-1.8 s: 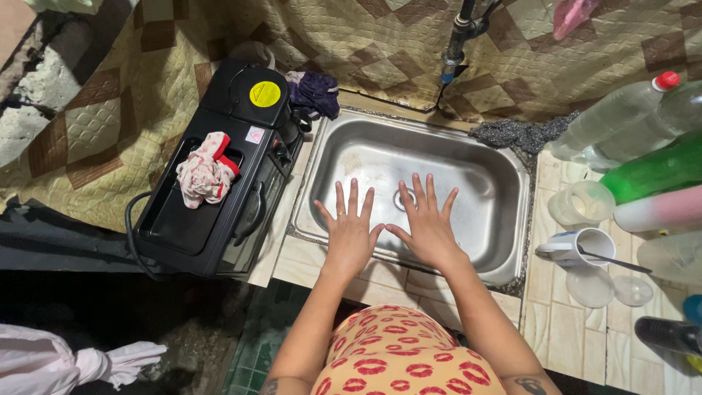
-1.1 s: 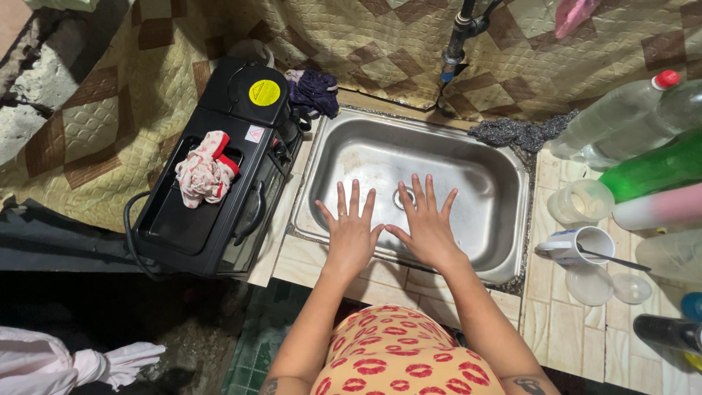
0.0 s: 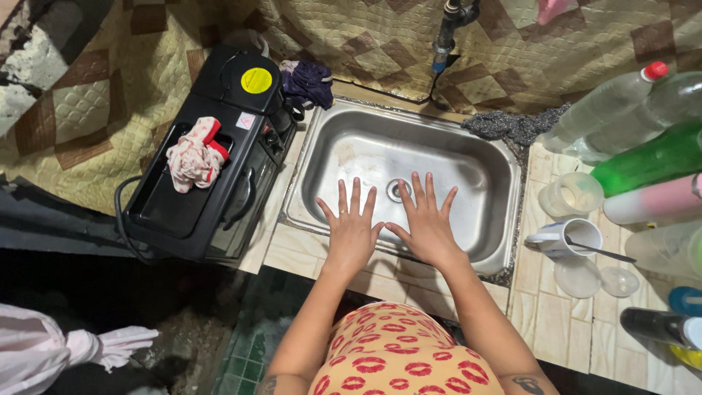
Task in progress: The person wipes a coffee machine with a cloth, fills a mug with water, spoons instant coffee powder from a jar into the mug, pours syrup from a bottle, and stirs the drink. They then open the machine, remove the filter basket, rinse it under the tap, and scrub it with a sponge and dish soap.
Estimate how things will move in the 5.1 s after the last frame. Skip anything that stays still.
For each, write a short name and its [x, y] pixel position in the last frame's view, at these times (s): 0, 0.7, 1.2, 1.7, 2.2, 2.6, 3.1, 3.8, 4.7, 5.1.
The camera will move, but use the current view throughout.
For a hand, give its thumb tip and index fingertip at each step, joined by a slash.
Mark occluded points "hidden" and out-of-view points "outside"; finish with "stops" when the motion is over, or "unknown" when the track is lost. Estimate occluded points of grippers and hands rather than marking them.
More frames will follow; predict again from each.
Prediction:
white and red patterned cloth: [195, 157] [195, 157] [195, 157] [158, 162] [147, 221] [195, 105] [171, 108] [174, 59] [190, 106] [175, 88]
left hand: [383, 224]/[373, 189] [377, 234]/[359, 197] [246, 226]/[205, 204] [172, 232]/[100, 222] [167, 233]/[97, 220] [194, 208]/[167, 182] [201, 193]/[198, 175] stops
right hand: [387, 225]/[403, 181] [382, 226]/[388, 224] [284, 211]/[290, 200] [167, 199]/[146, 155] [165, 229]/[139, 211] [206, 113]/[198, 88] [176, 126]/[155, 93] [190, 62]/[164, 48] [211, 121]/[187, 103] [189, 88]/[166, 73]

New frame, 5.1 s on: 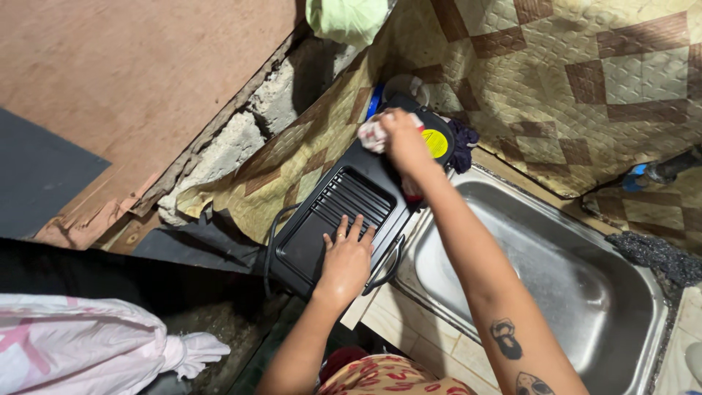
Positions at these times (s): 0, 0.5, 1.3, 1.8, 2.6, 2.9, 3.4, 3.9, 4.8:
white and red patterned cloth: [381, 134] [413, 167] [372, 254] [310, 311] [277, 279] [312, 230] [336, 244] [353, 227] [353, 227]
left hand: [372, 247]/[372, 226] [375, 253]/[367, 223] [318, 299]/[309, 254] [284, 322]/[259, 280] [260, 320]/[221, 285] [287, 303]/[255, 264] [333, 284]/[316, 243] [398, 285]/[395, 242] outside/[637, 350]
right hand: [390, 136]/[377, 117] [424, 179]/[417, 154] [385, 267]/[371, 246] [331, 331]/[306, 302] [282, 277]/[276, 247] [319, 241]/[313, 210] [342, 255]/[328, 225] [399, 266]/[412, 224] outside

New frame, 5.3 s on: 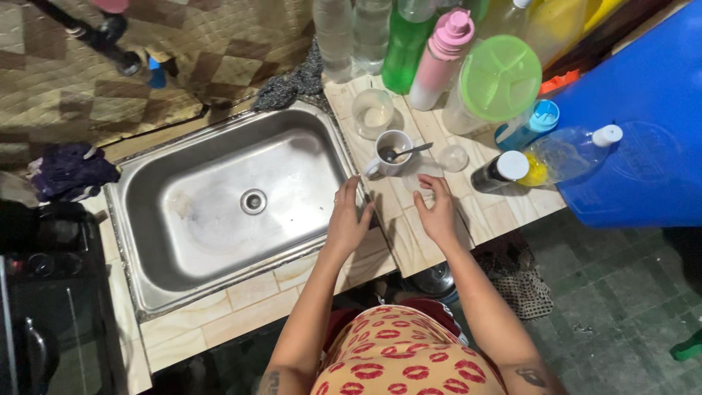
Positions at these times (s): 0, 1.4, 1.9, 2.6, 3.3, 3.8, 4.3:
white mug with blue print: [392, 151] [402, 184] [404, 188] [413, 186] stops
metal spoon: [409, 151] [421, 184] [425, 177] [261, 104] [212, 78] [210, 57] [218, 69]
left hand: [371, 205]/[356, 177] [379, 206]/[377, 197] [382, 201]/[372, 183] [213, 106]/[186, 75] [173, 42]/[161, 6] [255, 80]/[253, 71] [279, 90]/[288, 83]
right hand: [415, 194]/[420, 176] [402, 198]/[421, 165] [431, 175]/[425, 180] [270, 92]/[277, 101] [230, 52]/[236, 59] [238, 49]/[238, 56] [240, 61]/[249, 62]

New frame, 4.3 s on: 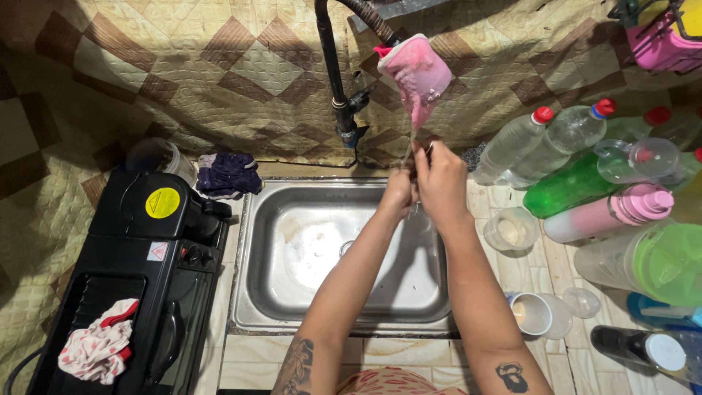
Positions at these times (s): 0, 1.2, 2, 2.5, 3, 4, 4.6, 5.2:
white mug with blue print: [529, 314] [529, 314] [529, 314] [529, 314] [528, 298] [492, 291] [402, 279] [489, 307]
metal spoon: [415, 159] [411, 162] [450, 244] [483, 281] [529, 295] [529, 277] [479, 263] [539, 302]
left hand: [409, 161]/[417, 158] [379, 125]/[388, 124] [392, 248]/[388, 252] [410, 284]/[412, 278] [477, 311]/[473, 273] [446, 284]/[445, 283] [372, 280]/[376, 292] [448, 291]/[447, 302]
right hand: [419, 149]/[423, 150] [411, 155]/[408, 169] [464, 268]/[458, 257] [502, 296]/[492, 288] [556, 301]/[540, 296] [565, 290]/[543, 277] [501, 271]/[484, 262] [573, 310]/[553, 311]

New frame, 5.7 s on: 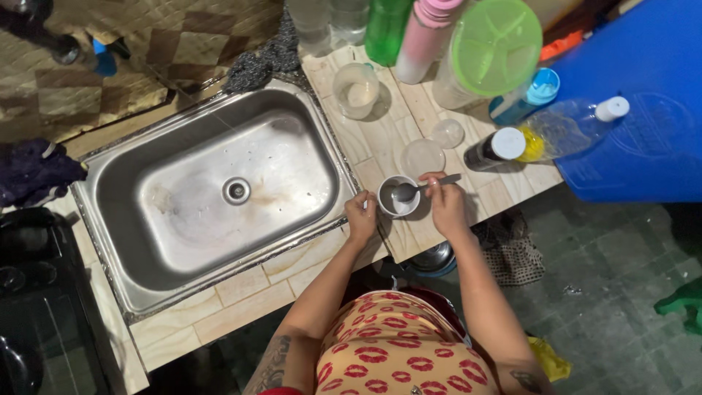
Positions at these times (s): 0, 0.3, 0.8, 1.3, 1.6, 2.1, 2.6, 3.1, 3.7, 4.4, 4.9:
white mug with blue print: [398, 197] [404, 196] [406, 197] [412, 199] stops
metal spoon: [424, 187] [422, 189] [416, 193] [411, 196] [411, 196] [411, 196] [411, 196] [411, 196] [411, 196] [423, 185] [416, 180]
glass jar of dark syrup: [487, 151] [487, 151] [487, 151] [492, 151] [486, 151] [480, 146] [379, 170] [355, 184] [364, 187] [364, 187] [368, 190]
white jar lid: [508, 144] [508, 144] [508, 144] [517, 139] [510, 136] [509, 128] [390, 155] [386, 155] [455, 187] [442, 190] [442, 190]
left hand: [372, 193]/[371, 206] [376, 192]/[376, 206] [377, 193]/[381, 207] [401, 218]/[387, 202] [452, 225]/[452, 215] [446, 177]/[442, 157] [403, 169]/[378, 134] [378, 193]/[354, 165] [384, 193]/[359, 167] [383, 196]/[357, 168] [385, 200]/[363, 172]
right hand: [432, 179]/[423, 180] [424, 180]/[415, 174] [419, 185]/[416, 173] [485, 143]/[522, 122] [478, 141]/[510, 130] [476, 135]/[506, 122] [369, 159]/[396, 133] [382, 163]/[382, 128] [451, 182]/[457, 180] [446, 182]/[455, 173] [427, 188]/[425, 166]

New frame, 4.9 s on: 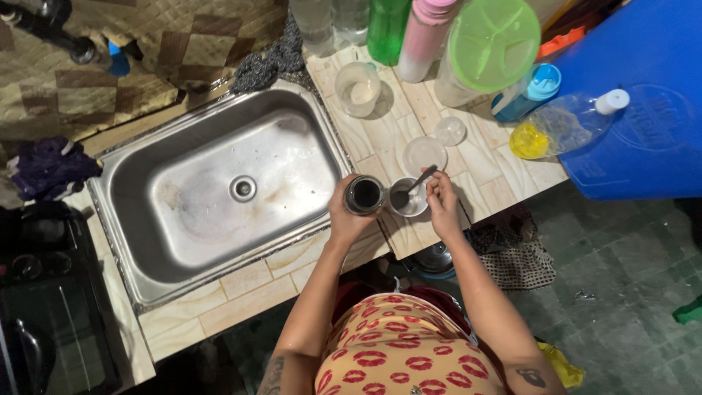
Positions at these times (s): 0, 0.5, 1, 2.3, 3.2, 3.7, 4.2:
metal spoon: [416, 184] [427, 196] [439, 200] [429, 191] [449, 206] [416, 189] [391, 188]
glass jar of dark syrup: [364, 195] [363, 193] [365, 188] [367, 188] [366, 187] [376, 188] [375, 187]
left hand: [384, 204]/[362, 177] [379, 203]/[357, 174] [381, 203]/[358, 171] [380, 202]/[358, 171] [368, 201]/[354, 170] [367, 204]/[365, 166] [378, 206]/[368, 167]
right hand: [427, 193]/[425, 171] [437, 190]/[432, 192] [470, 203]/[464, 201] [466, 186]/[454, 187] [476, 212]/[467, 207] [427, 189]/[419, 188] [394, 189]/[390, 188]

